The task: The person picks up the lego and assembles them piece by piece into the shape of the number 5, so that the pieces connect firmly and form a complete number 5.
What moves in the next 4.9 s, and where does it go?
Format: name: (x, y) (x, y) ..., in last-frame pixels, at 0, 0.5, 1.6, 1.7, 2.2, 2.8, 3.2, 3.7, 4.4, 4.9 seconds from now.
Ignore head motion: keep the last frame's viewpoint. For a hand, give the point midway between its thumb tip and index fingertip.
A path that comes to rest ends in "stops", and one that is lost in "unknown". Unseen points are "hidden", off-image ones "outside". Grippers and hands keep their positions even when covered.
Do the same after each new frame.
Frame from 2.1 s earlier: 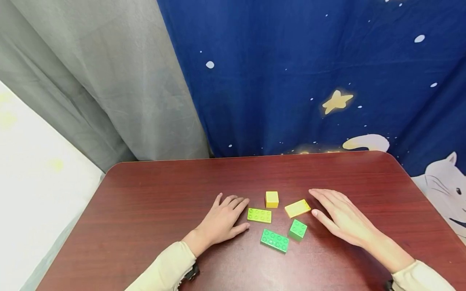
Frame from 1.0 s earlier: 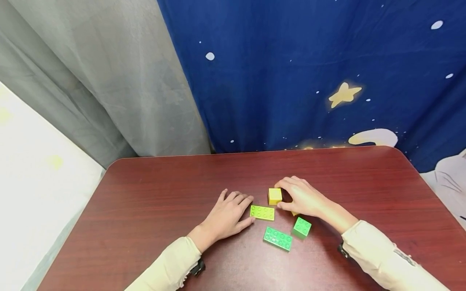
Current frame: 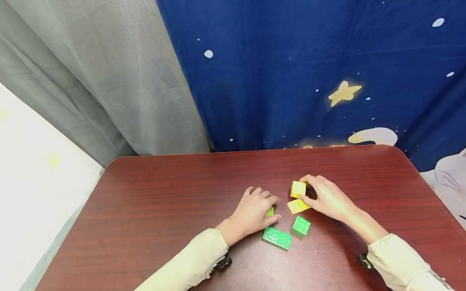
yellow square brick: (298, 190) (306, 189) (303, 191) (300, 190) (287, 188) (278, 187) (275, 189) stops
yellow flat plate: (299, 206) (299, 206) (280, 197) (278, 196) (266, 193) (265, 193) (263, 192) (262, 191) stops
left hand: (275, 209) (288, 208) (268, 199) (266, 198) (257, 196) stops
right hand: (297, 191) (305, 190) (301, 192) (299, 191) (286, 189) (275, 189) (273, 189) (271, 189) stops

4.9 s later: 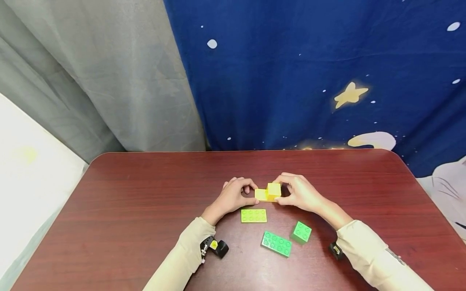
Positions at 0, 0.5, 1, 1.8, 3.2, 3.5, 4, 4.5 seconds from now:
yellow square brick: (274, 192) (274, 195) (278, 202) stops
long green brick: (277, 244) (277, 244) (277, 244) (277, 244) (276, 226) (277, 223) (277, 222) (284, 203)
right hand: (270, 195) (269, 198) (277, 198) (275, 254) (279, 233) (279, 230) (280, 223) (286, 207)

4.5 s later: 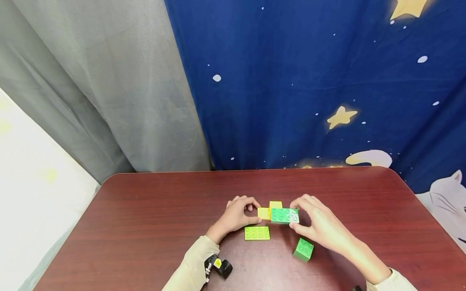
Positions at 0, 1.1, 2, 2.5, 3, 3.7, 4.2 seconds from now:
long green brick: (285, 216) (276, 200) (273, 202) stops
right hand: (287, 219) (278, 203) (275, 204) (273, 204) stops

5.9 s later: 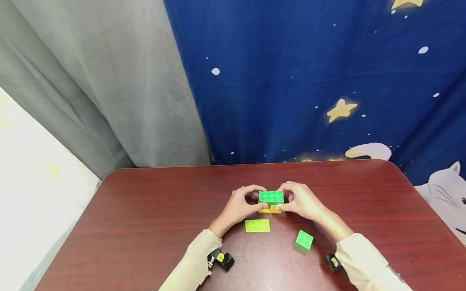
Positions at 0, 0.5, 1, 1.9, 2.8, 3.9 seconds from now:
green square brick: (304, 242) (304, 242) (304, 242) (304, 242) (304, 241) (298, 230)
right hand: (272, 204) (274, 203) (293, 212) (298, 248) (298, 246) (292, 232)

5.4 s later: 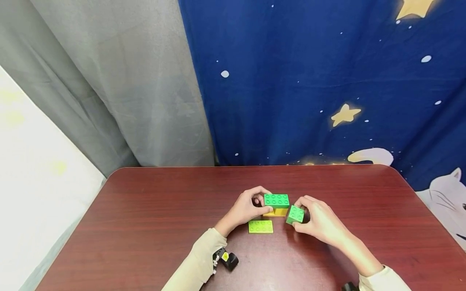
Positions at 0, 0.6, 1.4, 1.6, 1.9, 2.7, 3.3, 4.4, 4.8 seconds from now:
green square brick: (296, 216) (295, 211) (289, 199) (289, 199) (287, 198) (278, 192) (275, 192) (273, 195) (272, 195)
right hand: (290, 219) (289, 214) (284, 202) (285, 201) (283, 201) (274, 194) (271, 195) (268, 196) (267, 196)

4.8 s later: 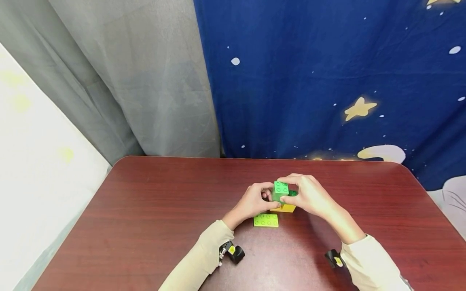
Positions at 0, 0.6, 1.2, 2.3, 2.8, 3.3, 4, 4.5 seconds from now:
left hand: (275, 202) (275, 199) (277, 193) (275, 196) (273, 193) stops
right hand: (275, 192) (275, 192) (276, 190) (297, 204) (275, 225) (270, 223) (267, 225) (272, 226)

